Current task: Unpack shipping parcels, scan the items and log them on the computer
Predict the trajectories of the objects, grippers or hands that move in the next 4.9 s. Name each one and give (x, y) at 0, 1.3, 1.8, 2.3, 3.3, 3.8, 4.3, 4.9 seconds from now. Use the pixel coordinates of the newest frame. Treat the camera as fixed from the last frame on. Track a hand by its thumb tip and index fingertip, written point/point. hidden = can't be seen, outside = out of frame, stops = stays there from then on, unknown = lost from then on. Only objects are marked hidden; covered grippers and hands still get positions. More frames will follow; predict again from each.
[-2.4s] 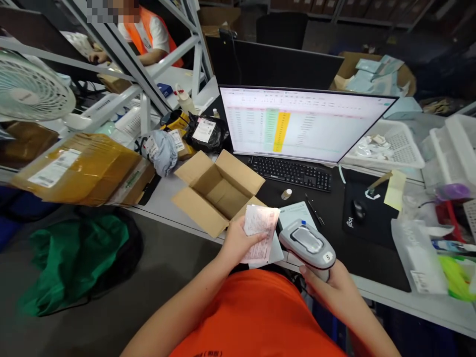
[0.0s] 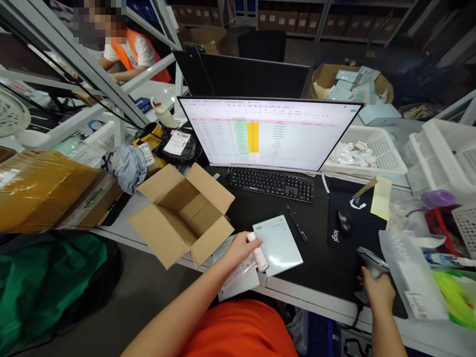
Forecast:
small white-capped bottle: (258, 254) (250, 206) stops
open cardboard box: (182, 214) (182, 214) (184, 211) (169, 219) (173, 215) stops
left hand: (265, 240)/(254, 246) (252, 204)/(250, 203) (243, 194)/(243, 202) (233, 204)/(229, 209) (290, 196)/(287, 185) (296, 192)/(288, 177) stops
right hand: (363, 265)/(369, 270) (341, 222)/(347, 215) stops

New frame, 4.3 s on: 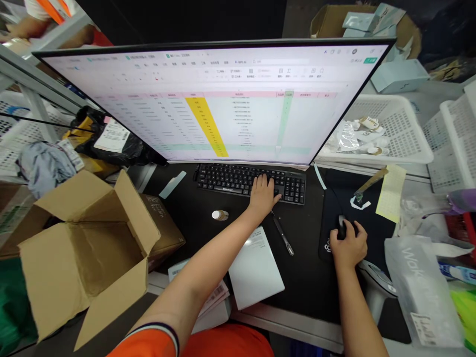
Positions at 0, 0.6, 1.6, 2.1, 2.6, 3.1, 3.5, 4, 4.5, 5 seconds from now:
left hand: (278, 194)/(272, 179) (280, 195)/(271, 177) (280, 196)/(273, 179) (269, 257)/(274, 245) (207, 293)/(202, 271) (191, 309)/(178, 279) (195, 311)/(184, 278) (193, 313)/(183, 282) (192, 312)/(183, 283) (188, 311)/(182, 285)
right hand: (337, 229)/(344, 221) (337, 230)/(344, 222) (337, 229)/(345, 221) (337, 230)/(344, 221) (337, 229)/(345, 221) (329, 228)/(346, 217) (291, 209)/(289, 196) (279, 208)/(278, 197) stops

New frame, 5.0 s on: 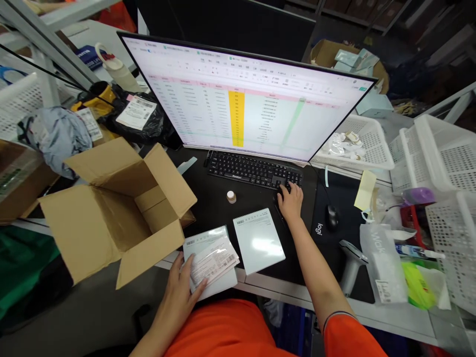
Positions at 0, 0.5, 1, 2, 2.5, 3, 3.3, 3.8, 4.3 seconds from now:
pink-white sachets: (213, 263) (212, 263) (211, 267) (268, 238) (344, 147) hidden hidden hidden hidden
pale blue product box: (210, 263) (210, 263) (210, 263) (210, 263) (210, 263) (214, 261) (214, 262) (177, 316) outside
pale blue product box: (259, 241) (259, 241) (259, 241) (259, 241) (259, 241) (259, 243) (260, 244) (341, 300) outside
left hand: (200, 276)/(192, 256) (198, 273)/(188, 255) (195, 274)/(194, 277) (211, 269)/(214, 268) (189, 275)/(188, 276) (203, 279)/(196, 263) (201, 287)/(198, 264) outside/(163, 299) outside
right hand: (281, 194)/(281, 186) (281, 199)/(282, 192) (232, 208)/(236, 187) (280, 236)/(276, 235) (348, 138)/(328, 146) unknown

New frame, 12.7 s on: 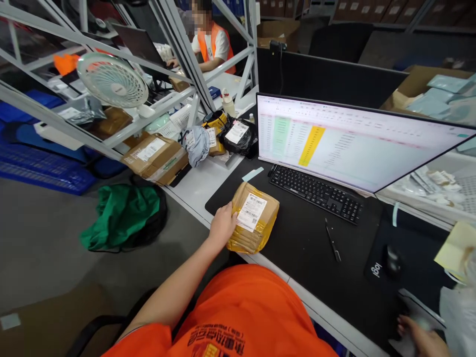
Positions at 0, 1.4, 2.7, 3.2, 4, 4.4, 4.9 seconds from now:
yellow taped parcel: (252, 218) (273, 222) (266, 213) (276, 215) (273, 218) (273, 218) (276, 214)
slim black utility knife: (332, 240) (332, 240) (264, 206) (341, 251) (355, 252) (360, 253) (360, 253)
left hand: (234, 212)/(233, 203) (260, 231)/(273, 232) (265, 229)/(272, 225) (266, 228)/(275, 226) (272, 228)/(273, 230) (272, 228)/(275, 229) (284, 238)/(295, 224)

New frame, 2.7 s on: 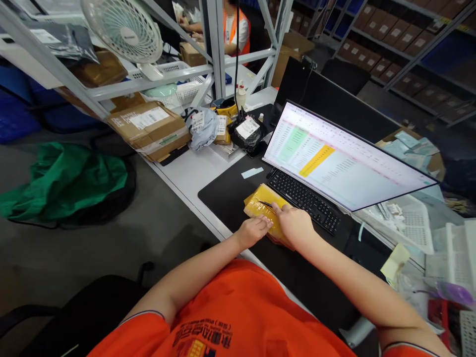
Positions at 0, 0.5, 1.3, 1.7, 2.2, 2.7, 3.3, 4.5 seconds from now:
yellow taped parcel: (269, 212) (278, 216) (275, 218) (273, 218) (275, 215) (274, 213) (270, 220) (266, 214)
slim black utility knife: (269, 205) (326, 255) (331, 258) stops
left hand: (267, 227)/(273, 225) (268, 226)/(276, 226) (275, 227)/(274, 229) (272, 227)/(274, 228) (279, 238)/(293, 226) (285, 236)/(285, 234) (262, 232)/(265, 228) (254, 223)/(257, 213)
right hand: (283, 216)/(274, 204) (344, 269)/(328, 253) (285, 224)/(284, 200) (283, 222)/(283, 208) (286, 218)/(282, 205) (284, 216)/(282, 203) (275, 222)/(277, 204) (335, 264)/(341, 258)

